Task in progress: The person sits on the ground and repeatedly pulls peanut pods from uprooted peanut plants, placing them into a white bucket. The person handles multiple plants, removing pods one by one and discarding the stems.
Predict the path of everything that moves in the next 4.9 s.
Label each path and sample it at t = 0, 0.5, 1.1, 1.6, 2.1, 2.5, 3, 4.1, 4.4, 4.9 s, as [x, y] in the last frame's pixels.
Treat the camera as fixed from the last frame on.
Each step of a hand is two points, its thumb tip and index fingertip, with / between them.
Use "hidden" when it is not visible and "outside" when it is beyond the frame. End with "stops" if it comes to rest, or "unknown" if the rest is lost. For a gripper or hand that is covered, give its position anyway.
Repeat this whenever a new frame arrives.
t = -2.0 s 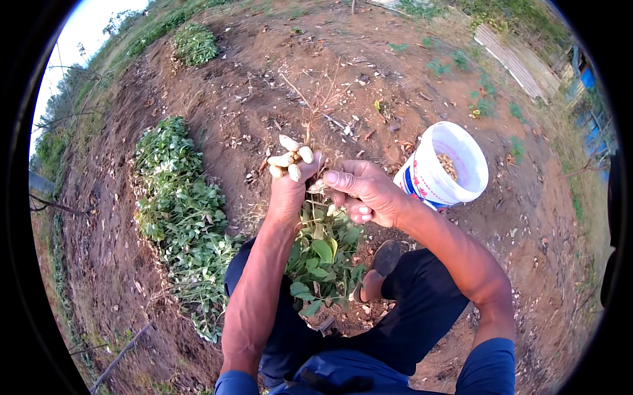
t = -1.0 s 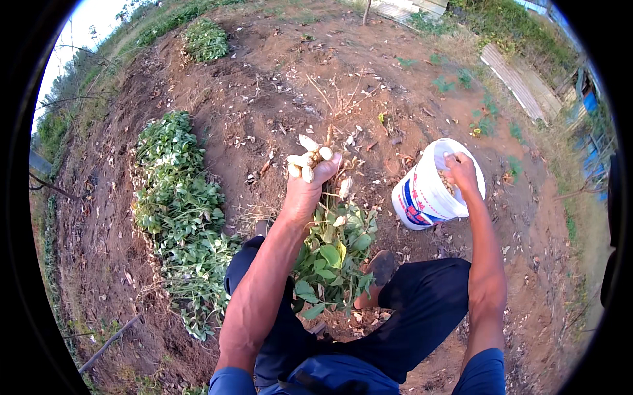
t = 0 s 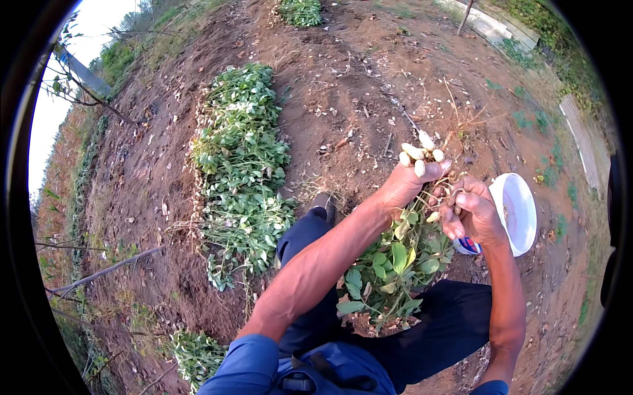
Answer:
uprooted leafy peanut plant: [415, 217] [413, 203] [424, 209] [432, 212] [421, 206] [422, 199] [403, 191] [395, 180] [373, 182] [401, 201]
left hand: [445, 161]/[443, 166] [445, 177]/[440, 164] [436, 195]/[433, 184] [430, 202]/[438, 184] [433, 204]/[433, 180] [431, 189]/[431, 168] [430, 190]/[427, 170] [429, 179]/[425, 168] [421, 187]/[423, 163] [433, 193]/[429, 171]
right hand: [459, 195]/[450, 198] [469, 170]/[462, 177] [442, 204]/[444, 210] [449, 207]/[443, 217] [457, 198]/[454, 208] [470, 184]/[456, 193] [451, 192]/[440, 201] [432, 203]/[438, 193] [422, 203]/[425, 200] [439, 189]/[433, 195]

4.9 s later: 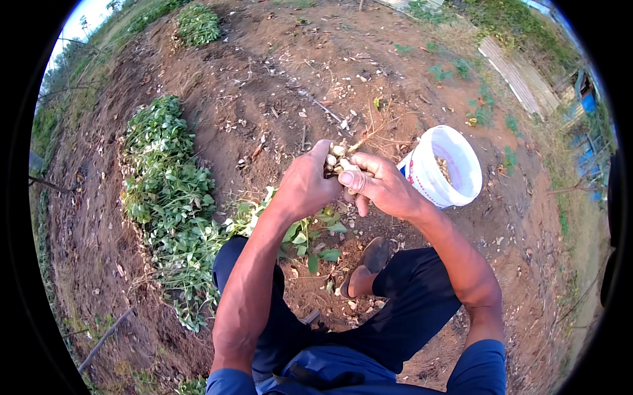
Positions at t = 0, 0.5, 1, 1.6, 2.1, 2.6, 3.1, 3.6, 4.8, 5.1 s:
uprooted leafy peanut plant: [312, 197] [334, 199] [342, 206] [336, 219] [339, 208] [336, 210] [353, 208] [319, 176] [341, 210] [341, 212]
left hand: [345, 177]/[335, 156] [358, 174]/[344, 159] [371, 176]/[362, 159] [345, 163]/[350, 151] [344, 156]/[345, 148] [332, 145]/[332, 145] [368, 167]/[363, 157] [361, 171]/[356, 132] [363, 190]/[367, 161] [356, 179]/[365, 159]
right hand: [344, 174]/[344, 180] [366, 159]/[356, 174] [365, 154]/[356, 170] [377, 168]/[358, 162] [366, 151]/[357, 160] [391, 141]/[382, 146] [454, 161]/[467, 161] [380, 151]/[372, 170] [377, 163]/[374, 167] [391, 163]/[380, 168]

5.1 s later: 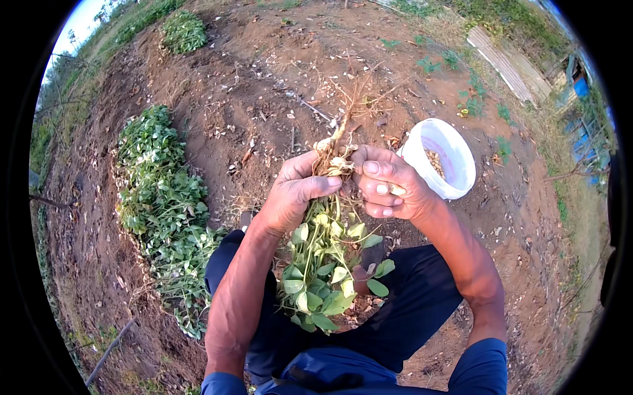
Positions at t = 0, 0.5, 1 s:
left hand: [337, 181]/[346, 159] [322, 160]/[342, 153] [312, 158]/[350, 167]
right hand: [373, 162]/[362, 168] [376, 137]/[362, 150] [354, 180]/[334, 162]

